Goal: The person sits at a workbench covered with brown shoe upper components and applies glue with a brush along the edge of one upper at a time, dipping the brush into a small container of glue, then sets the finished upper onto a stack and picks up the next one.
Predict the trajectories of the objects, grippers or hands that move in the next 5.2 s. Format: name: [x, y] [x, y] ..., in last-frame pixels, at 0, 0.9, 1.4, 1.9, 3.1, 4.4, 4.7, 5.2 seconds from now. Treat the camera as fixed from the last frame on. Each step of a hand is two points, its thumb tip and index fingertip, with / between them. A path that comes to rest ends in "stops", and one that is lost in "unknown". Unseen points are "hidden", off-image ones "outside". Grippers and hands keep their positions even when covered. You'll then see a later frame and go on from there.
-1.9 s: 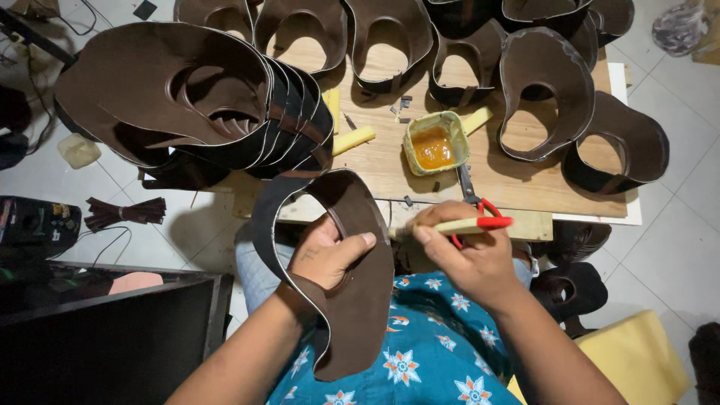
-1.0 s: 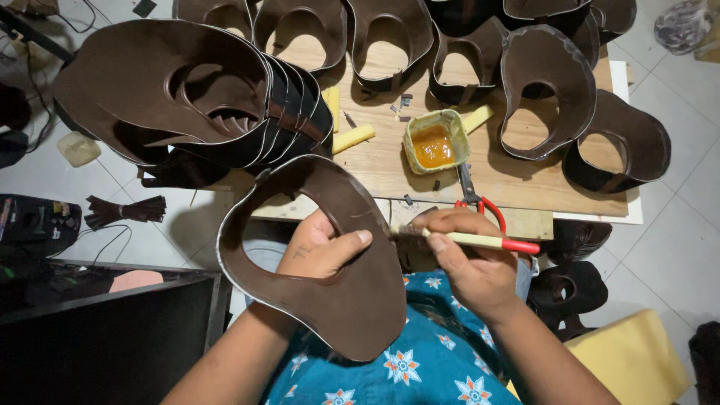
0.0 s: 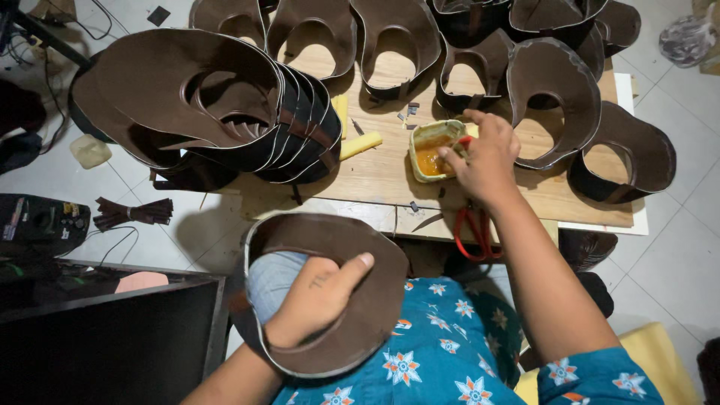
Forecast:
brown and black shoe upper: [332, 295] [341, 278] [336, 304] [330, 310] [325, 303] [338, 276] stops
glue brush with red-tipped handle: [461, 146] [464, 216] [469, 222] [468, 219] [468, 221] [479, 180] [464, 197] [454, 192]
left hand: [366, 262]/[369, 290] [381, 254]/[390, 268] [381, 265]/[376, 291] [368, 260]/[385, 264] [370, 258]/[386, 274] [359, 227]/[383, 240] [369, 227]/[388, 225] [368, 222]/[385, 213]
right hand: [441, 152]/[458, 136] [437, 223]/[435, 215] [445, 229]/[447, 220] [446, 226]/[447, 217] [448, 223]/[447, 216] [465, 179]/[459, 180] [441, 200]/[441, 192] [428, 198]/[432, 189]

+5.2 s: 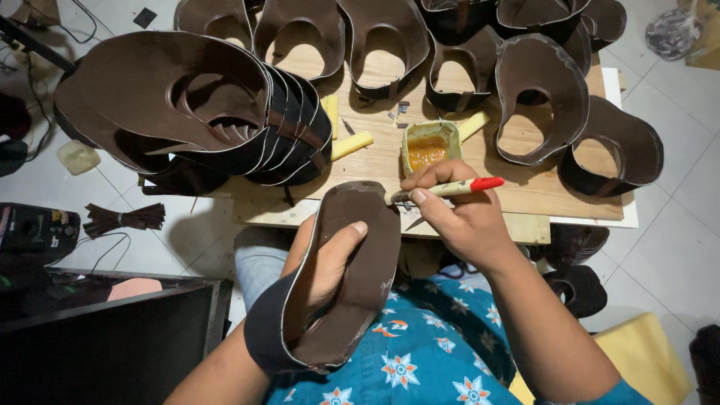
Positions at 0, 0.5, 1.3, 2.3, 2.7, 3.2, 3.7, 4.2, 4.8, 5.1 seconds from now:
brown and black shoe upper: [335, 279] [357, 286] [350, 287] [349, 273] [347, 271] [322, 255] [311, 231] [328, 203] [420, 115] outside
glue brush with red-tipped handle: [446, 190] [458, 179] [460, 216] [461, 229] [454, 235] [492, 179] [469, 188] stops
left hand: [360, 223]/[377, 213] [380, 233]/[396, 228] [387, 271]/[397, 282] [378, 254]/[383, 258] [375, 248]/[380, 256] [343, 224]/[358, 226] [330, 197]/[349, 214] [350, 175]/[366, 184] [356, 186]/[359, 173] [361, 186]/[354, 185]
right hand: [420, 197]/[424, 188] [431, 187]/[433, 181] [436, 226]/[437, 221] [429, 233]/[429, 224] [425, 241]/[426, 233] [490, 171]/[478, 171] [431, 224]/[430, 202] [390, 281]/[397, 206] [476, 189]/[452, 161] [472, 42]/[478, 11]

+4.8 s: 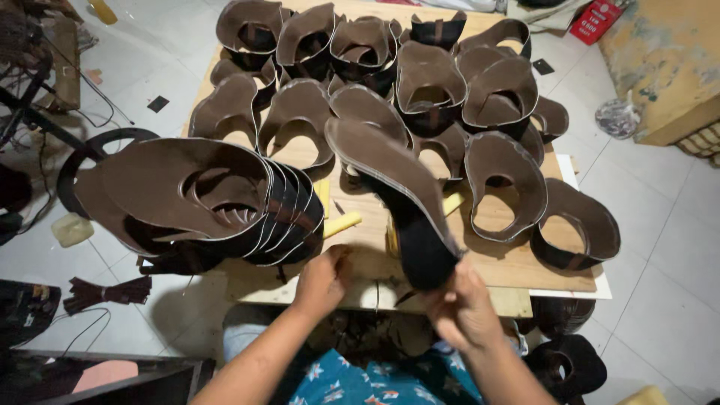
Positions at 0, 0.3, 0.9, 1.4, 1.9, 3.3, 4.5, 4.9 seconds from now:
brown and black shoe upper: [403, 202] [421, 88] [366, 75] stops
brown and black shoe upper: [183, 191] [183, 191] [183, 191] [190, 192] [198, 188] [392, 294] [295, 318] [305, 314]
glue brush with red-tipped handle: [451, 264] [451, 264] [451, 264] [451, 264] [451, 264] [451, 264] [469, 236] [427, 224]
left hand: [347, 263]/[350, 250] [352, 262]/[345, 260] [360, 267]/[348, 264] [366, 268]/[354, 258] [366, 263]/[355, 247] [340, 304]/[349, 277] [326, 321]/[328, 302] [318, 314]/[329, 311]
right hand: [456, 268]/[434, 240] [441, 148]/[445, 123] [376, 79]/[401, 66] [256, 237]/[251, 221] [168, 228]/[188, 201] [426, 322]/[401, 289] [453, 241]/[453, 234] [416, 230]/[421, 222]

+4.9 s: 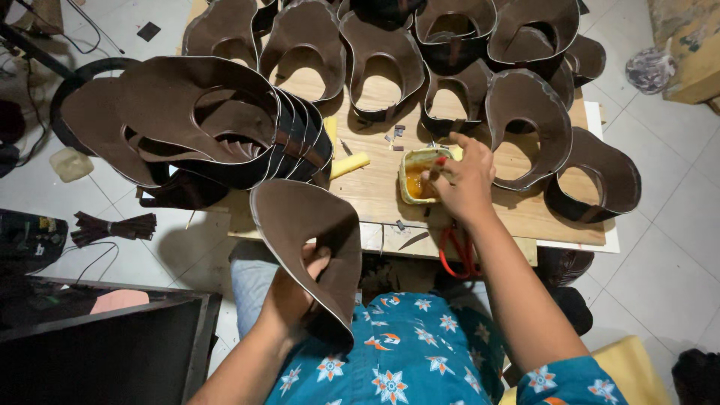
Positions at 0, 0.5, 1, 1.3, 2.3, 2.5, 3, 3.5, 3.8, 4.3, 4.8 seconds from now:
brown and black shoe upper: [309, 253] [327, 238] [338, 245] [321, 248] [325, 284] [332, 291] [343, 283] [317, 290] [342, 273] [367, 263] [387, 260]
glue brush with red-tipped handle: [439, 169] [445, 214] [416, 233] [421, 236] [417, 250] [422, 253] [451, 214] [431, 176] [460, 180] [442, 231] [452, 235]
left hand: [322, 253]/[333, 251] [337, 242]/[346, 251] [340, 242]/[352, 243] [346, 238]/[352, 232] [354, 253]/[351, 225] [352, 256]/[349, 225] [352, 256]/[350, 226] [325, 236]/[330, 222] [331, 235]/[339, 222] [360, 226]/[368, 221] [372, 217]/[381, 206]
right hand: [426, 175]/[433, 167] [419, 224]/[422, 210] [395, 241]/[398, 229] [395, 247]/[398, 238] [392, 255]/[398, 249] [392, 259]/[397, 252] [425, 214]/[430, 201] [418, 185]/[426, 179] [446, 185]/[452, 176] [413, 241]/[416, 229] [424, 244]/[424, 232]

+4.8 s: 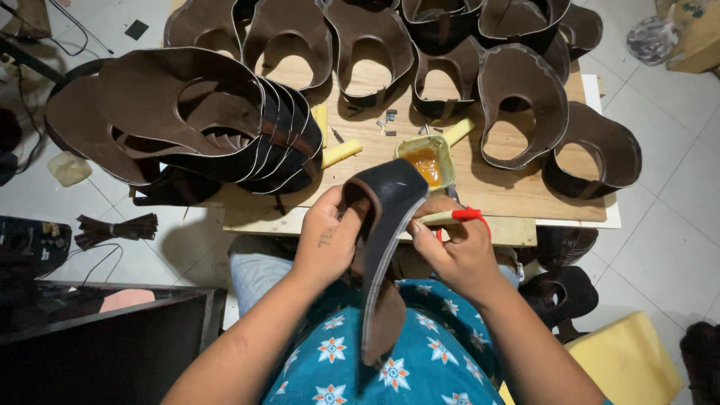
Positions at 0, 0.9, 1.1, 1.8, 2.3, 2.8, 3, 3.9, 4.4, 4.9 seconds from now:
brown and black shoe upper: [385, 247] [372, 252] [376, 251] [376, 242] [365, 256] [347, 265] [350, 261] [390, 257] [353, 232] [353, 227]
glue brush with red-tipped handle: [443, 217] [441, 225] [443, 224] [436, 225] [438, 161] [453, 157] [460, 178] [452, 200] [438, 203] [433, 199]
left hand: [363, 204]/[372, 193] [363, 200]/[369, 181] [365, 203]/[363, 175] [365, 205]/[372, 196] [347, 217]/[352, 184] [323, 207]/[337, 190] [321, 204]/[333, 186] [374, 254]/[365, 200] [367, 227]/[366, 203] [366, 217]/[368, 200]
right hand: [416, 228]/[416, 216] [414, 232]/[415, 218] [414, 236]/[416, 222] [410, 236]/[409, 222] [423, 168]/[437, 162] [436, 163]/[449, 157] [435, 187]/[435, 183] [422, 210]/[419, 201] [411, 208]/[408, 199] [406, 211]/[404, 207]

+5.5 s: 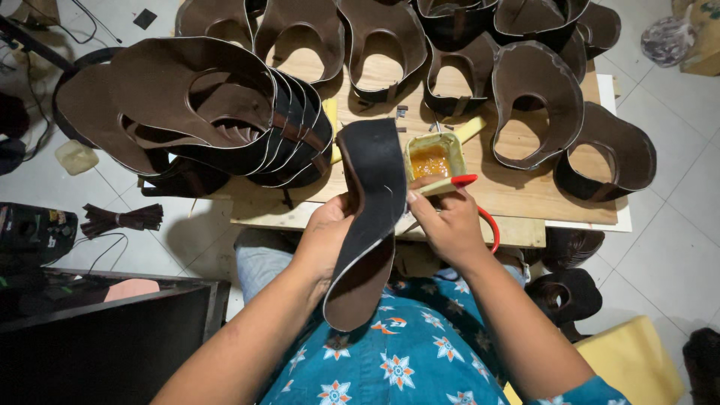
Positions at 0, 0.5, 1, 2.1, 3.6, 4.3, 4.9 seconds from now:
brown and black shoe upper: [369, 219] [369, 220] [366, 226] [355, 201] [340, 182] [338, 182] [388, 205]
glue brush with red-tipped handle: [439, 188] [441, 157] [469, 175] [461, 192] [451, 203] [457, 209] [474, 199]
left hand: [374, 206]/[379, 199] [359, 209]/[359, 187] [365, 230]/[361, 194] [361, 210]/[371, 179] [351, 211]/[356, 215] [347, 214]/[351, 222] [348, 192]/[353, 167]
right hand: [414, 198]/[412, 193] [426, 168]/[443, 160] [453, 178]/[455, 173] [437, 196]/[435, 190] [428, 207]/[421, 199] [431, 212]/[428, 203] [448, 200]/[444, 192]

